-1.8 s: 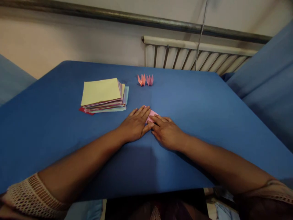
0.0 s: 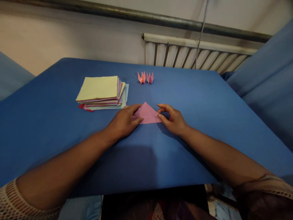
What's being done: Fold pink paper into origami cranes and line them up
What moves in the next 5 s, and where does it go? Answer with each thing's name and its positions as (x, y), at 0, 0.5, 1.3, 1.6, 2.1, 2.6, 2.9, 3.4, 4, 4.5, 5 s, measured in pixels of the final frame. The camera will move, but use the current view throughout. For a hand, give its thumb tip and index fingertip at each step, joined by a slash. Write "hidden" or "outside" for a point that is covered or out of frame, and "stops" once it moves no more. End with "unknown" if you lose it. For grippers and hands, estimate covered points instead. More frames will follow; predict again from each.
pink sheet of paper: (147, 115) (152, 119) (154, 115) (151, 112) (151, 113) (152, 113) (151, 113) (155, 121) (150, 109) (148, 109) (148, 109)
left hand: (142, 118)/(143, 110) (142, 118)/(144, 125) (143, 120)/(146, 119) (145, 114)/(144, 117) (144, 118)/(141, 109) (146, 118)/(142, 105) (148, 115)/(146, 114) (150, 119)/(149, 123) (143, 110)/(141, 109) (162, 144)/(156, 120) (151, 128)/(141, 111)
right hand: (159, 115)/(157, 106) (161, 110)/(162, 100) (170, 113)/(163, 112) (165, 117)/(165, 115) (160, 115)/(167, 113) (158, 119)/(161, 114) (157, 121)/(157, 110) (156, 117)/(160, 122) (156, 118)/(150, 110) (149, 135)/(145, 118) (149, 134)/(146, 118)

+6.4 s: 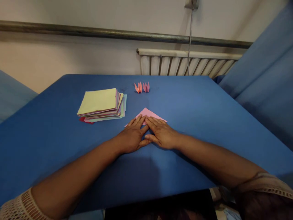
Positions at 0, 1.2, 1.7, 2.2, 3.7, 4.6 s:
pink sheet of paper: (146, 114) (144, 118) (145, 117) (140, 108) (152, 122) (152, 123)
left hand: (151, 142)/(151, 123) (136, 140)/(126, 130) (143, 126)/(138, 110) (138, 114)/(136, 115) (146, 127)/(144, 120) (147, 127)/(145, 115)
right hand: (144, 137)/(144, 120) (153, 118)/(153, 109) (147, 122)/(153, 112) (157, 104)/(158, 101) (160, 123)/(160, 123) (158, 126)/(161, 116)

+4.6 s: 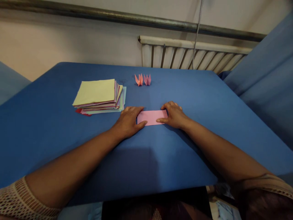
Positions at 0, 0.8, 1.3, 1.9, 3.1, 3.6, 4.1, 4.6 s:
left hand: (146, 122)/(144, 108) (145, 121)/(141, 102) (143, 114)/(142, 115) (141, 114)/(139, 113) (137, 111)/(136, 112) (138, 112)/(136, 113) stops
right hand: (158, 121)/(161, 111) (160, 119)/(163, 112) (159, 114)/(162, 109) (160, 112)/(164, 111) (162, 107)/(165, 110) (163, 107)/(166, 110) (163, 107)/(166, 111) (161, 108)/(166, 113)

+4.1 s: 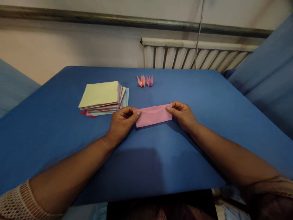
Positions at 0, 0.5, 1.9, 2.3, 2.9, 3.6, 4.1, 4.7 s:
left hand: (142, 113)/(139, 115) (142, 113)/(140, 116) (147, 142)/(153, 127) (144, 134)/(145, 122) (159, 148)/(153, 120) (153, 137)/(140, 113) (153, 140)/(143, 116) (150, 125)/(153, 121)
right hand: (166, 108)/(169, 111) (164, 109)/(169, 113) (155, 138)/(153, 122) (152, 143)/(150, 126) (155, 129)/(155, 114) (151, 136)/(157, 115) (156, 129)/(162, 112) (162, 117)/(164, 111)

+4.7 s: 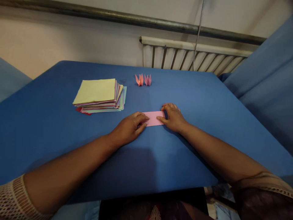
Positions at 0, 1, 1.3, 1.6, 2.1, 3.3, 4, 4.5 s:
pink sheet of paper: (152, 119) (152, 127) (150, 123) (152, 125) (154, 121) (149, 115) stops
left hand: (146, 125)/(150, 121) (143, 124)/(147, 120) (140, 120)/(144, 116) (143, 123)/(146, 118) (139, 125)/(150, 121) (141, 118)/(140, 103) (152, 140)/(145, 114) (148, 140)/(137, 119)
right hand: (159, 117)/(160, 111) (159, 130)/(154, 122) (159, 116)/(161, 98) (161, 119)/(151, 109) (167, 120)/(156, 118) (158, 121)/(154, 108) (148, 136)/(154, 116) (149, 139)/(151, 119)

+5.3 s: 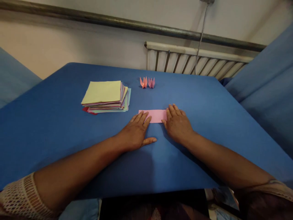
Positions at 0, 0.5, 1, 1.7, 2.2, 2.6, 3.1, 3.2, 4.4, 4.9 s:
pink sheet of paper: (154, 116) (153, 117) (153, 116) (152, 116) (151, 117) (156, 103) (150, 101) (150, 102) (153, 109) (153, 108)
left hand: (157, 140)/(152, 118) (152, 130)/(144, 111) (140, 118)/(143, 109) (147, 120)/(144, 105) (147, 121)/(144, 107) (148, 106)/(145, 107) (143, 103)/(140, 103) (144, 103)/(141, 103) (153, 112)/(151, 106) (150, 110)/(146, 110)
right hand: (162, 120)/(164, 110) (162, 118)/(164, 109) (160, 121)/(163, 109) (157, 120)/(163, 102) (156, 120)/(161, 113) (162, 101)/(162, 102) (161, 104)/(162, 106) (160, 104)/(161, 106) (153, 111)/(153, 108) (155, 115)/(153, 107)

